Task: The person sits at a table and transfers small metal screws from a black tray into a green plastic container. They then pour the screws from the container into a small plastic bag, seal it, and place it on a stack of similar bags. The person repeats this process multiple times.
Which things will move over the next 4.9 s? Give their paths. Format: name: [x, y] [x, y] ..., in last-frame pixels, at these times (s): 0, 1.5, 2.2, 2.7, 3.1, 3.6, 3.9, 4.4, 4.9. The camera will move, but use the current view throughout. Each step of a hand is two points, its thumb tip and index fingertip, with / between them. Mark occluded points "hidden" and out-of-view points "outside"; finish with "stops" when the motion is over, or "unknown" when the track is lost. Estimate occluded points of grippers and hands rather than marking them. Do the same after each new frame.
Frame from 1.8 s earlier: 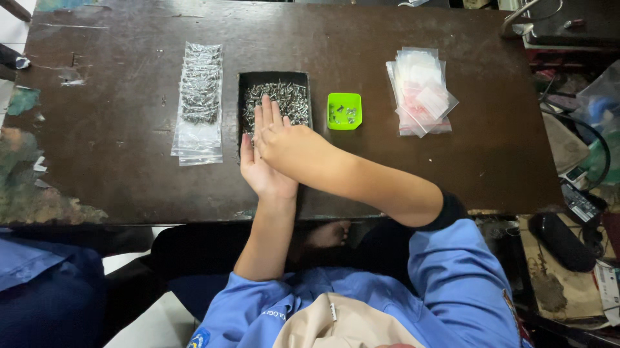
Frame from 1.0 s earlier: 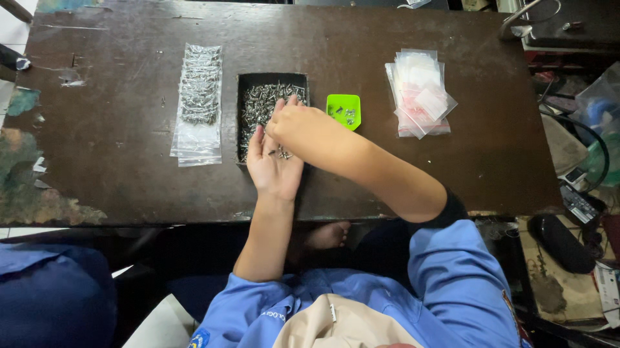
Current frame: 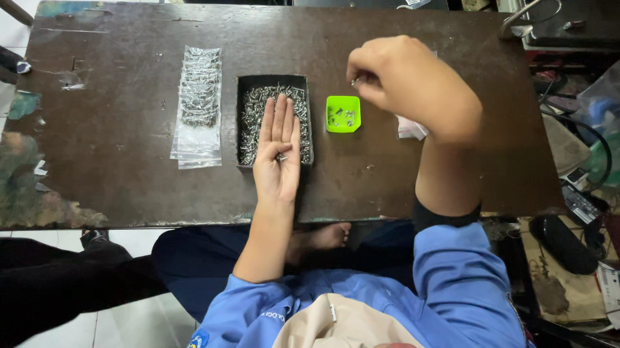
left hand: [292, 148]/[272, 102] [273, 137]/[270, 103] [244, 135]/[259, 105] [236, 132]/[255, 104] [240, 130]/[260, 104] [244, 126]/[261, 105] [249, 127]/[262, 104] [258, 131]/[269, 105] [258, 131]/[269, 107]
right hand: [362, 85]/[358, 85] [368, 76]/[358, 76] [287, 148]/[254, 145] [253, 139]/[253, 118] [244, 137]/[260, 101] [245, 137]/[260, 103] [268, 134]/[266, 127] [355, 77]/[347, 78] [366, 72]/[356, 72]

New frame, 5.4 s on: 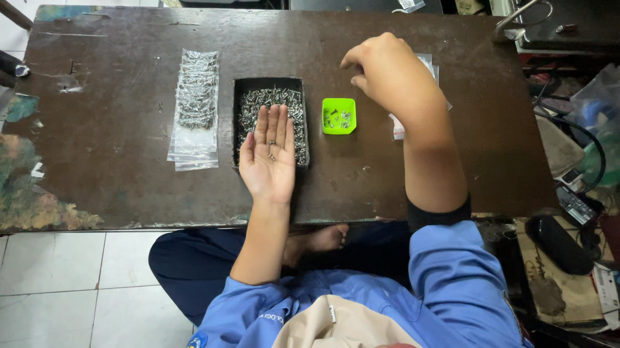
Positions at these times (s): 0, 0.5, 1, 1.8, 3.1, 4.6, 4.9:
left hand: [254, 133]/[264, 110] [254, 133]/[264, 110] [254, 133]/[264, 111] [245, 134]/[262, 104] [229, 142]/[250, 106] [231, 142]/[253, 108] [234, 140]/[252, 108]
right hand: [359, 80]/[345, 68] [356, 81]/[337, 77] [351, 81]/[332, 79] [308, 121]/[286, 113] [264, 145]/[262, 153] [301, 117]/[300, 118] [349, 78]/[348, 77]

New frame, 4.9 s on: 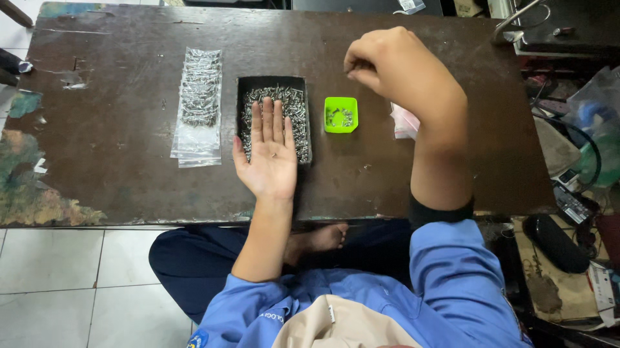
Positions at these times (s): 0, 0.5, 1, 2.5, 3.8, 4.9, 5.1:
left hand: [238, 136]/[256, 105] [238, 136]/[251, 107] [233, 140]/[247, 106] [202, 175]/[217, 151] [269, 123]/[276, 99] [269, 114]/[280, 92] [272, 119]/[282, 97]
right hand: [353, 75]/[352, 75] [359, 81]/[356, 83] [271, 142]/[271, 152] [275, 148]/[267, 133] [350, 89]/[326, 89] [280, 130]/[275, 130] [283, 130]/[278, 124]

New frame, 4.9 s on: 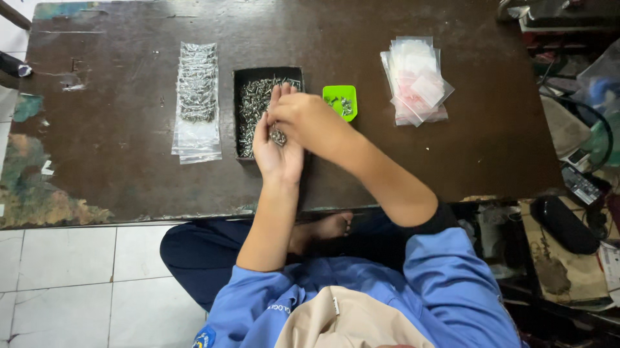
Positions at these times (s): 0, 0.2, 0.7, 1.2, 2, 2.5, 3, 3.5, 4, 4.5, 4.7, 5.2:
left hand: [264, 109]/[275, 86] [269, 114]/[277, 90] [266, 115]/[280, 89] [264, 117]/[277, 90] [262, 119]/[276, 90] [262, 120]/[273, 89] [261, 121]/[272, 90] [265, 120]/[277, 92] [265, 120]/[277, 92] [265, 121]/[277, 92] [266, 120]/[279, 92] [268, 120]/[288, 93]
right hand: [277, 124]/[272, 124] [279, 124]/[274, 119] [336, 83]/[332, 73] [346, 83]/[339, 78] [324, 81]/[321, 76] [295, 123]/[298, 118] [322, 93]/[331, 95] [290, 131]/[285, 124] [336, 81]/[333, 80] [338, 87]/[339, 87] [326, 84]/[327, 84] [288, 132]/[291, 126]

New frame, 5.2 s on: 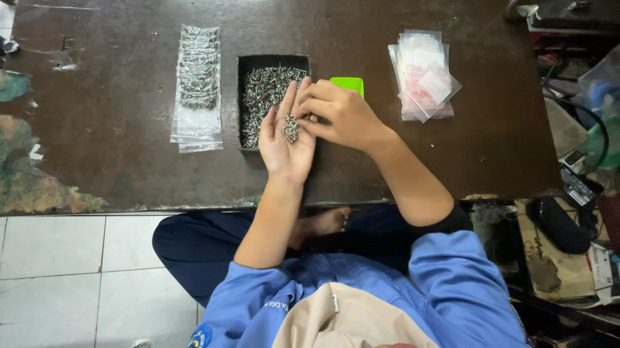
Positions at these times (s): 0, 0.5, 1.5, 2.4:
left hand: [274, 109]/[295, 82] [275, 109]/[297, 82] [273, 109]/[289, 81] [260, 112]/[281, 82]
right hand: [295, 122]/[299, 116] [296, 128]/[299, 120] [350, 86]/[347, 84] [293, 138]/[280, 135]

